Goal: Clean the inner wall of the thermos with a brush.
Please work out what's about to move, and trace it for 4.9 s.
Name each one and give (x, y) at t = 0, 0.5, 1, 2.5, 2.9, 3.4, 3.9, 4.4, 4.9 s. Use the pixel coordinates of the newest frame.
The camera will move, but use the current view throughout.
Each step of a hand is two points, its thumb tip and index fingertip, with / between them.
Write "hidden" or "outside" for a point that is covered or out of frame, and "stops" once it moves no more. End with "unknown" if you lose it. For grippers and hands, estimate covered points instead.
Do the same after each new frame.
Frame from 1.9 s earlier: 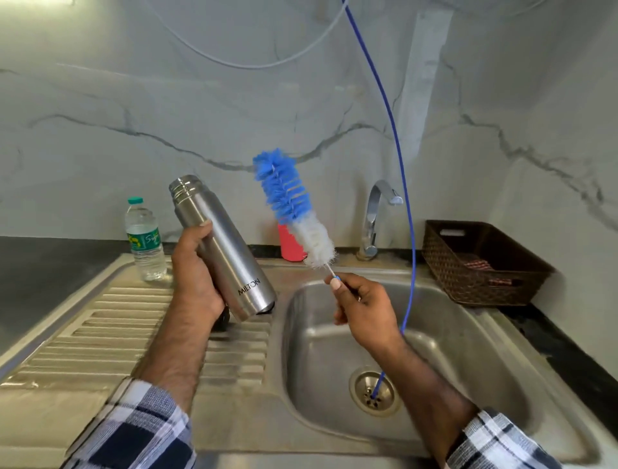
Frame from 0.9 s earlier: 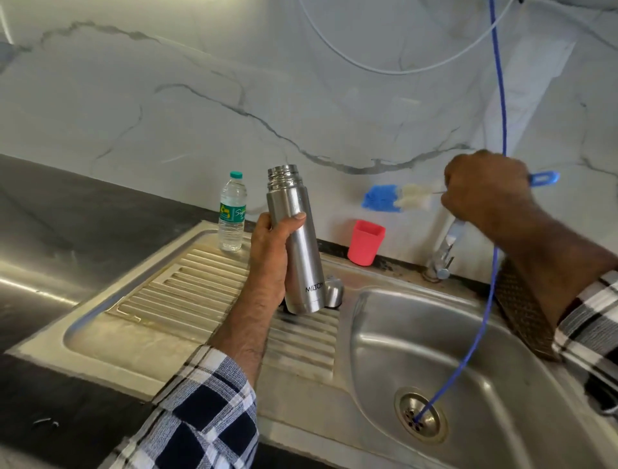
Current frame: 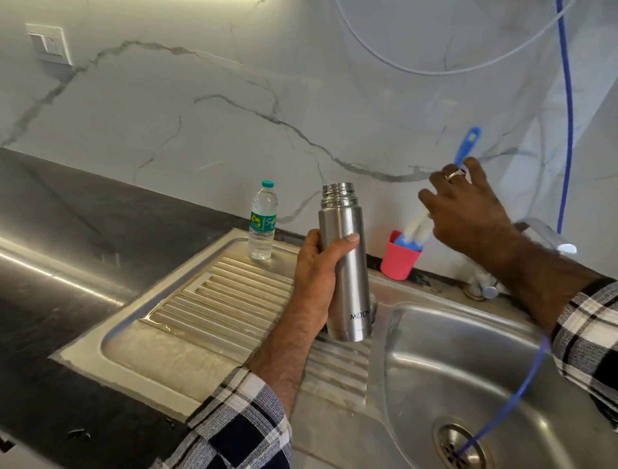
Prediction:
stainless steel thermos: (345, 263) (427, 307) (500, 360) (491, 339) (500, 325) (503, 324) (356, 272) (227, 266) (236, 263)
blue and white bottle brush: (420, 227) (434, 225) stops
left hand: (357, 243)/(345, 238) (447, 304)/(419, 274) (414, 279)/(405, 308) (469, 389)/(450, 322) (481, 374)/(456, 326) (490, 383)/(458, 336) (355, 328)/(330, 288) (234, 317)/(218, 282) (240, 314)/(226, 281)
right hand: (446, 209)/(440, 196) (413, 358)/(427, 309) (492, 381)/(518, 355) (513, 367)/(504, 294) (536, 297)/(553, 260) (525, 294)/(569, 254) (358, 237)/(388, 217) (209, 236)/(237, 209) (224, 232)/(243, 204)

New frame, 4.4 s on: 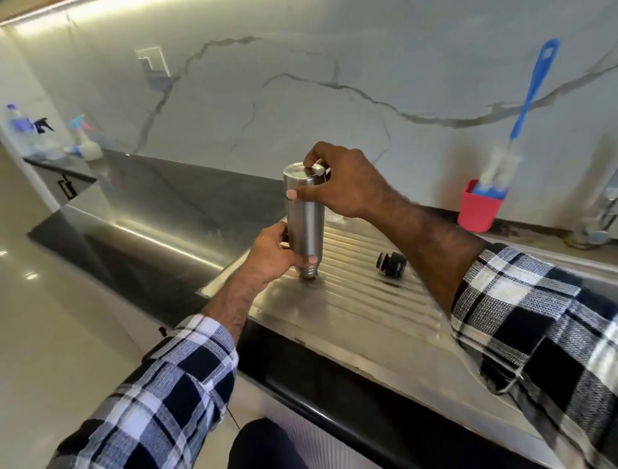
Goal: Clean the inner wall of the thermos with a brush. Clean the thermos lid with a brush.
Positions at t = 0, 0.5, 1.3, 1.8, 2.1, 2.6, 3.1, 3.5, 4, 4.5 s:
blue and white bottle brush: (501, 166) (501, 166) (501, 166) (501, 166) (501, 166) (501, 160) (509, 153) (507, 161) (509, 165) (534, 123)
black thermos stopper lid: (391, 264) (391, 264) (391, 264) (395, 265) (412, 220) (430, 204) stops
left hand: (314, 263)/(299, 237) (319, 261)/(306, 236) (337, 290)/(317, 281) (394, 278)/(411, 250) (431, 223)/(414, 203) (429, 201)/(426, 201) (432, 203)/(429, 203) stops
right hand: (289, 193)/(308, 170) (300, 191)/(313, 166) (373, 214)/(382, 183) (473, 238)/(488, 219) (495, 204)/(514, 187) (514, 84)/(529, 80) (531, 83)/(553, 71) (524, 87)/(547, 66) (540, 101)/(539, 103) (607, 26)/(604, 24)

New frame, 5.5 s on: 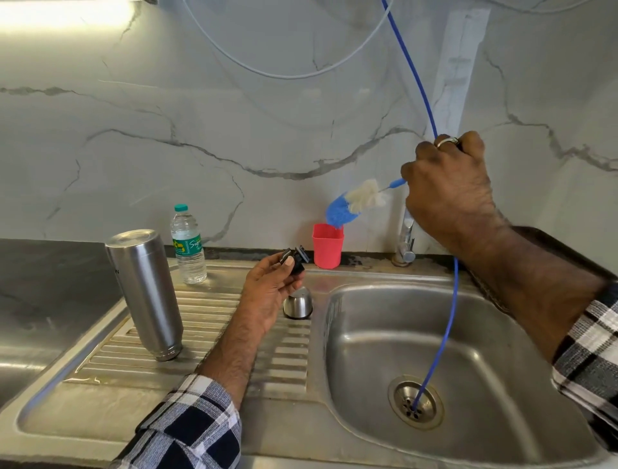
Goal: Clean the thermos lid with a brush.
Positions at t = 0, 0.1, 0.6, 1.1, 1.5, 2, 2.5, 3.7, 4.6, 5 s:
blue and white bottle brush: (367, 195) (373, 196) (357, 257) (349, 278) (372, 278) (364, 272) (364, 270) (364, 283) (363, 282) (364, 276)
black thermos stopper lid: (295, 259) (297, 257) (277, 248) (275, 255) (280, 247) (294, 253) (301, 253) (285, 242) (280, 254) (283, 248)
left hand: (292, 262)/(290, 257) (294, 260)/(292, 256) (279, 248)/(273, 239) (287, 258)/(284, 242) (281, 253)/(273, 243) (304, 265)/(290, 244) (312, 267)/(296, 240) (277, 247)/(288, 242) (275, 246)/(282, 252) (296, 262)/(279, 238)
right hand: (424, 181)/(421, 181) (447, 197)/(440, 193) (423, 297)/(412, 282) (389, 303)/(384, 304) (404, 297)/(398, 293) (398, 294)/(394, 288) (396, 294)/(393, 295) (396, 308)/(395, 316) (398, 302)/(395, 300) (398, 298)/(393, 298)

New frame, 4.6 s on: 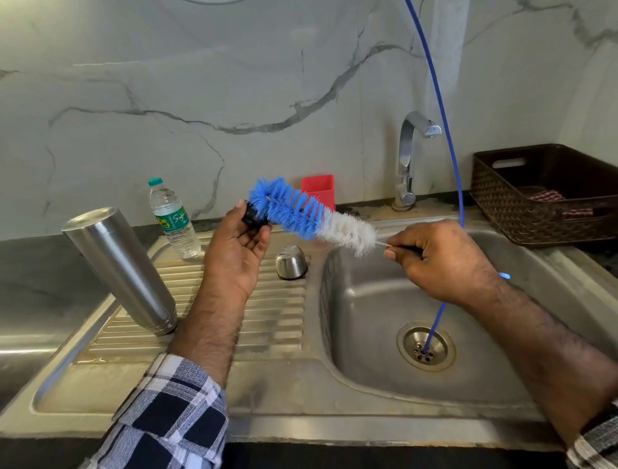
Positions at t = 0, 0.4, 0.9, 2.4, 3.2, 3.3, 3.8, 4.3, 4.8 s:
blue and white bottle brush: (348, 231) (348, 224) (340, 217) (335, 221) (352, 234) (354, 233) (358, 212) (344, 215) (324, 209)
black thermos stopper lid: (255, 215) (256, 207) (267, 205) (277, 201) (263, 218) (273, 224) (294, 201) (291, 198) (305, 222)
left hand: (248, 206)/(258, 212) (273, 221)/(252, 197) (278, 222)/(255, 192) (257, 200)/(287, 200) (262, 211)/(284, 226) (271, 211)/(293, 238) (276, 206)/(297, 198) (279, 206)/(285, 195) (298, 217)/(303, 210)
right hand: (387, 248)/(385, 246) (387, 243)/(382, 244) (378, 238)/(375, 240) (369, 253)/(370, 269) (391, 261)/(393, 272) (390, 259)/(392, 269) (392, 244)/(392, 258) (375, 248)/(375, 263) (359, 238)/(362, 253)

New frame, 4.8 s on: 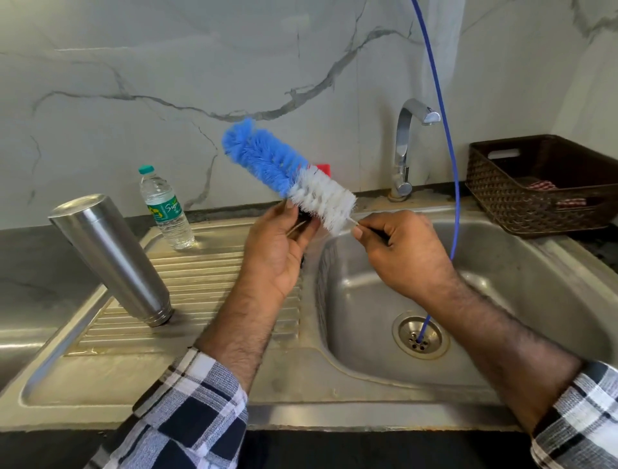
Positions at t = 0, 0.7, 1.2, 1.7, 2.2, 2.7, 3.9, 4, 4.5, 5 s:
blue and white bottle brush: (323, 196) (341, 196) (349, 207) (332, 189) (340, 194) (351, 200) (338, 216) (334, 204) (332, 198) (338, 205)
black thermos stopper lid: (302, 210) (277, 192) (247, 183) (296, 204) (284, 194) (271, 187) (237, 211) (262, 199) (285, 202) (262, 195)
left hand: (295, 205)/(301, 198) (284, 199)/(273, 184) (247, 192)/(242, 185) (293, 210)/(289, 194) (288, 201)/(272, 184) (274, 201)/(264, 174) (266, 206)/(249, 194) (278, 207)/(262, 195) (292, 208)/(271, 186) (270, 200)/(251, 182)
right hand: (358, 226)/(360, 241) (375, 225)/(375, 238) (382, 229)/(379, 236) (363, 222)/(363, 236) (370, 224)/(372, 239) (383, 230)/(385, 246) (374, 237)/(377, 251) (366, 228)/(369, 244) (361, 231)/(366, 249) (371, 234)/(373, 250)

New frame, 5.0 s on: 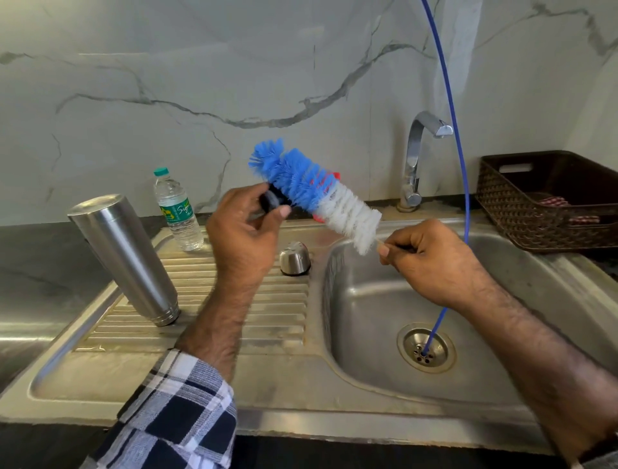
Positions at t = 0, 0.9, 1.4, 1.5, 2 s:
blue and white bottle brush: (349, 214) (341, 197) (345, 208) (343, 199) (339, 197)
black thermos stopper lid: (274, 200) (303, 201) (274, 180) (297, 182) (292, 194)
left hand: (282, 206)/(264, 187) (293, 203)/(298, 207) (266, 192)/(274, 190) (284, 198)/(297, 192) (283, 199)/(297, 193)
right hand: (381, 244)/(381, 260) (368, 235)/(373, 255) (372, 241)/(371, 259) (368, 233)/(365, 255) (368, 235)/(368, 258)

